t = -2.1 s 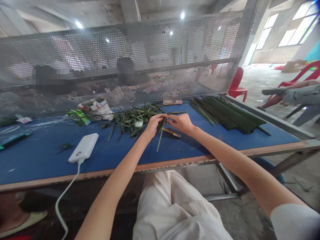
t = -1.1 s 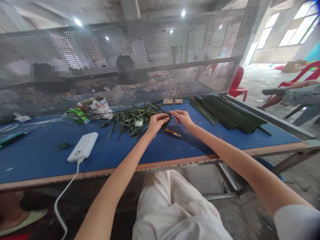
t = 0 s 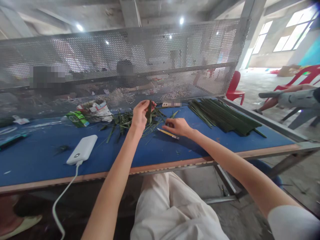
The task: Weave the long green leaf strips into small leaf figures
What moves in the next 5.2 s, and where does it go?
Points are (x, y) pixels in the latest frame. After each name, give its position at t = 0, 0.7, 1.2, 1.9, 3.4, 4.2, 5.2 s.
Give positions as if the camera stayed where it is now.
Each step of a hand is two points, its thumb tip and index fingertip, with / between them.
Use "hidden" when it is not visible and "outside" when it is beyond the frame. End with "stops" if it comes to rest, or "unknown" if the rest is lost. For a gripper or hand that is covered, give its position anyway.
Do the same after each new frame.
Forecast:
small woven green leaf figure: (150, 112) (147, 116) (146, 117) (148, 117) (159, 122) (158, 121) (154, 125)
slim tan-handled craft tool: (169, 133) (169, 115) (170, 118) (166, 116) (168, 118) (170, 117) (172, 112)
left hand: (150, 100)/(152, 102) (149, 111)/(151, 108) (148, 110)/(152, 109) (153, 110)/(154, 110) (162, 117)/(164, 114) (165, 113)/(164, 118) (164, 119)/(163, 124)
right hand: (163, 126)/(166, 125) (170, 114)/(168, 121) (167, 117)/(166, 120) (168, 117)/(166, 118) (167, 119)/(169, 122) (168, 117)/(170, 122) (176, 111)/(177, 113)

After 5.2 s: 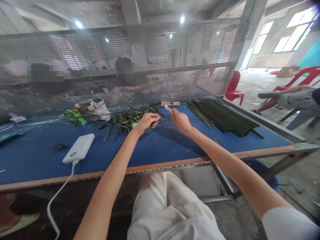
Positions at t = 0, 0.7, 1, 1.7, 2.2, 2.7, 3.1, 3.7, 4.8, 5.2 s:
small woven green leaf figure: (151, 125) (151, 129) (152, 129) (161, 121) hidden hidden hidden hidden hidden hidden
slim tan-handled craft tool: (170, 111) (176, 119) hidden hidden hidden (175, 127) stops
long green leaf strip: hidden hidden hidden hidden hidden hidden hidden hidden (198, 108) (176, 113)
left hand: (162, 118)/(161, 123) (154, 118)/(156, 119) (156, 121)/(157, 118) (157, 119)/(156, 121) (149, 114)/(147, 113) (157, 120)/(150, 130) (156, 124)/(150, 132) (156, 124)/(151, 131) (158, 124)/(153, 132) (160, 114)/(161, 123)
right hand: (175, 110)/(175, 112) (174, 119)/(176, 122) (165, 123)/(167, 123) (166, 119)/(166, 121) (169, 115)/(169, 119) (191, 104)/(187, 111) (194, 114)/(195, 113) (189, 115)/(190, 114) (199, 102)/(197, 105) (173, 109)/(173, 111)

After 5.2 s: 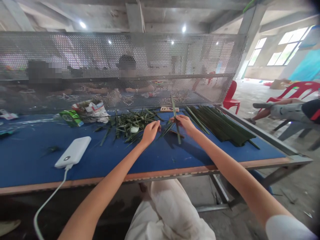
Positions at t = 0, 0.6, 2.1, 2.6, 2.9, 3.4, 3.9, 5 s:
long green leaf strip: (176, 120) (155, 114) (142, 123) (164, 160) (149, 157) (145, 155) (146, 154) (159, 164)
narrow green leaf strip: (167, 127) (166, 131) (189, 117) stops
left hand: (160, 120)/(160, 129) (154, 117)/(155, 121) (162, 125)/(164, 119) (168, 124)/(170, 127) (170, 124)/(169, 131) (171, 124)/(166, 131) (170, 125)/(169, 133) (168, 127)/(170, 131)
right hand: (173, 115)/(173, 118) (173, 126)/(170, 126) (171, 118)/(171, 122) (172, 116)/(172, 121) (169, 118)/(170, 123) (169, 121)/(169, 123) (169, 123)/(170, 126) (168, 121)/(169, 125)

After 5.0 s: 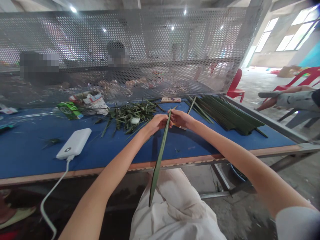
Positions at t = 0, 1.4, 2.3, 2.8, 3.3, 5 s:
slim tan-handled craft tool: (178, 126) (174, 124) (176, 120) stops
long green leaf strip: (161, 155) (148, 144) (144, 144) (145, 144) (147, 145) (149, 147)
left hand: (169, 117)/(172, 121) (162, 112)/(162, 115) (163, 114)/(164, 118) (163, 115)/(165, 119) (164, 117)/(159, 123) unknown
right hand: (169, 110)/(170, 114) (170, 123)/(174, 123) (169, 111)/(169, 116) (169, 114)/(168, 119) stops

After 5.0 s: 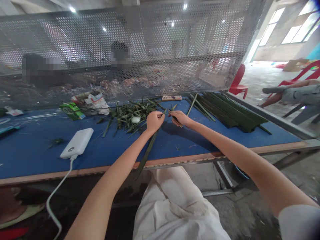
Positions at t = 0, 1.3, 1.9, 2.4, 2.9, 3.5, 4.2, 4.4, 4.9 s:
long green leaf strip: (150, 145) (148, 144) (149, 144) (149, 144) (150, 146) (151, 148) (158, 143) (157, 138) (152, 137)
right hand: (170, 113)/(168, 118) (171, 112)/(168, 117) (170, 112)/(167, 117) (170, 112)/(167, 117) (170, 114)/(168, 118) (169, 115)/(167, 119) (172, 111)/(172, 115) (175, 109)/(176, 112) (174, 112)/(175, 116)

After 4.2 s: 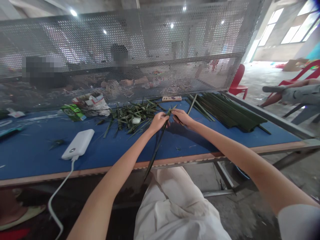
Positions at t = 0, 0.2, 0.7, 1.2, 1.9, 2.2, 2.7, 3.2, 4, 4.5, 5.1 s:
long green leaf strip: (158, 143) (157, 138) (152, 138) (152, 140) (153, 140) (154, 138) (155, 135) (155, 137) (155, 135) (157, 134) (163, 124)

